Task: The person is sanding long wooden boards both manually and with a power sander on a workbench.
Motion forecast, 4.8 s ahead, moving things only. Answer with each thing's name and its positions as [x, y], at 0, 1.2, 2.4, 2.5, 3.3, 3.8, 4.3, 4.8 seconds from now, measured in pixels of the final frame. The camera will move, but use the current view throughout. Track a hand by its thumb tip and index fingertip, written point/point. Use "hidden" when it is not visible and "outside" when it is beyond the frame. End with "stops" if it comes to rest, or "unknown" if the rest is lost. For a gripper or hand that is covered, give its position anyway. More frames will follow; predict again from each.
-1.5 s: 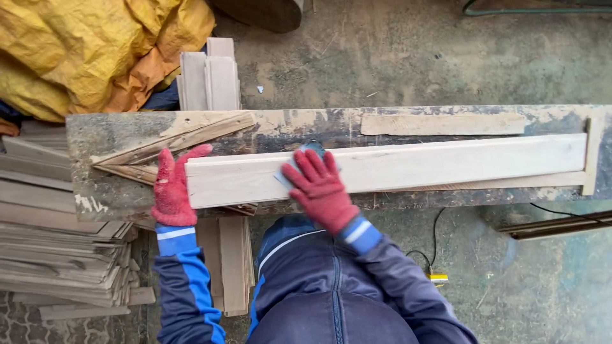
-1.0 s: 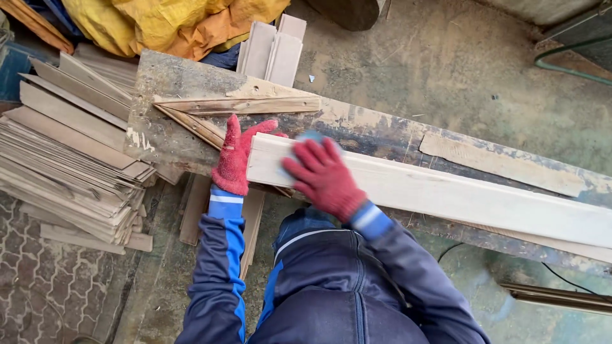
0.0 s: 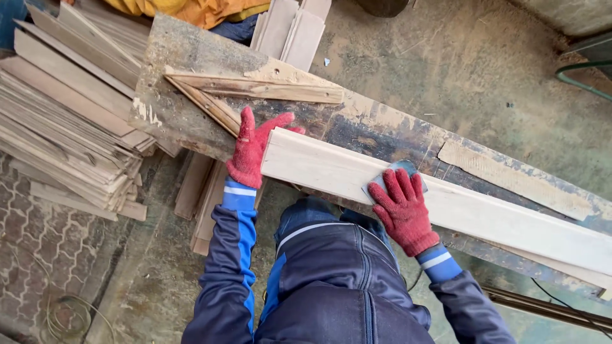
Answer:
blue-grey sandpaper piece: [395, 183] [455, 209] [434, 190] [475, 199] [526, 199] [571, 209] [608, 229] [592, 210]
long pale wooden board: [445, 204] [466, 208] [480, 207] [484, 209] [517, 208] [507, 206] [509, 209] [514, 206]
left hand: [243, 107]/[287, 112] [257, 90]/[301, 97] [286, 134]/[284, 136] [293, 127]/[290, 127] [442, 181]/[438, 157] [444, 181]/[441, 158] [441, 179]/[443, 155] [438, 174]/[441, 151]
right hand: [364, 205]/[361, 182] [417, 216]/[429, 194] [420, 198]/[425, 176] [455, 202]/[464, 183] [502, 202]/[519, 182] [537, 206]/[556, 191] [571, 220]/[592, 207] [560, 208]/[578, 195]

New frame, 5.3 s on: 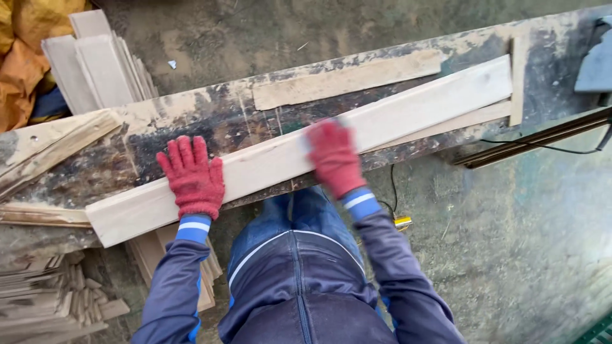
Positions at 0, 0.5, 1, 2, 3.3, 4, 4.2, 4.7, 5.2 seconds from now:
blue-grey sandpaper piece: [326, 139] [347, 141] [384, 127] [464, 106] [430, 116] [508, 88] [475, 96] [451, 102] [502, 87]
long pale wooden board: [306, 151] [300, 158] [314, 155] [319, 153] [321, 154] [321, 149] [321, 147] [321, 151] [322, 144]
left hand: [220, 161]/[199, 139] [309, 139]/[295, 113] [322, 134]/[303, 110] [317, 135]/[298, 112] [320, 136]/[303, 114] [321, 135]/[306, 112] [320, 134]/[304, 111] [317, 135]/[302, 112] [319, 130]/[302, 106]
right hand: [314, 154]/[311, 130] [335, 157]/[332, 131] [372, 140]/[371, 114] [431, 116]/[454, 93] [423, 138]/[419, 114] [495, 113]/[493, 87] [473, 117]/[464, 95] [442, 121]/[436, 104] [492, 111]/[491, 88]

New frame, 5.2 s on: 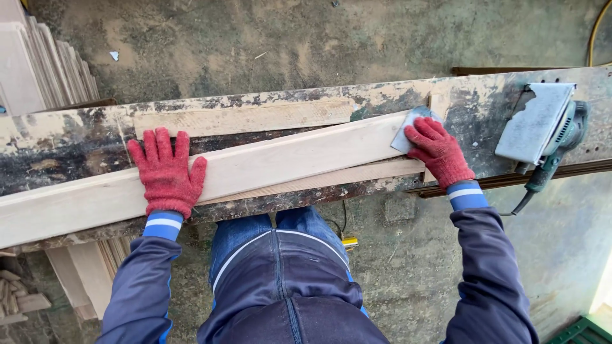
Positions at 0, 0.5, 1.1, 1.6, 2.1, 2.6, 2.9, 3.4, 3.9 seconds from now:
blue-grey sandpaper piece: [415, 130] [248, 168] [164, 186] [148, 185] [39, 176] [147, 167] [310, 145] [333, 146] [458, 144]
long pale wooden board: [206, 176] [223, 166] [186, 182] [161, 180] [182, 175] [229, 161] [253, 151] [231, 155] [218, 156]
left hand: [203, 161]/[184, 134] [227, 145]/[209, 117] [38, 178]/[11, 163] [21, 186]/outside [13, 185]/outside [27, 180]/outside [49, 178]/outside [211, 179]/[190, 135] [191, 181]/[142, 147]
right hand: [405, 153]/[403, 129] [250, 192]/[235, 174] [164, 208]/[149, 189] [148, 205]/[133, 187] [50, 198]/[26, 175] [152, 186]/[138, 160] [296, 156]/[307, 138] [314, 164]/[323, 138] [449, 147]/[465, 132]

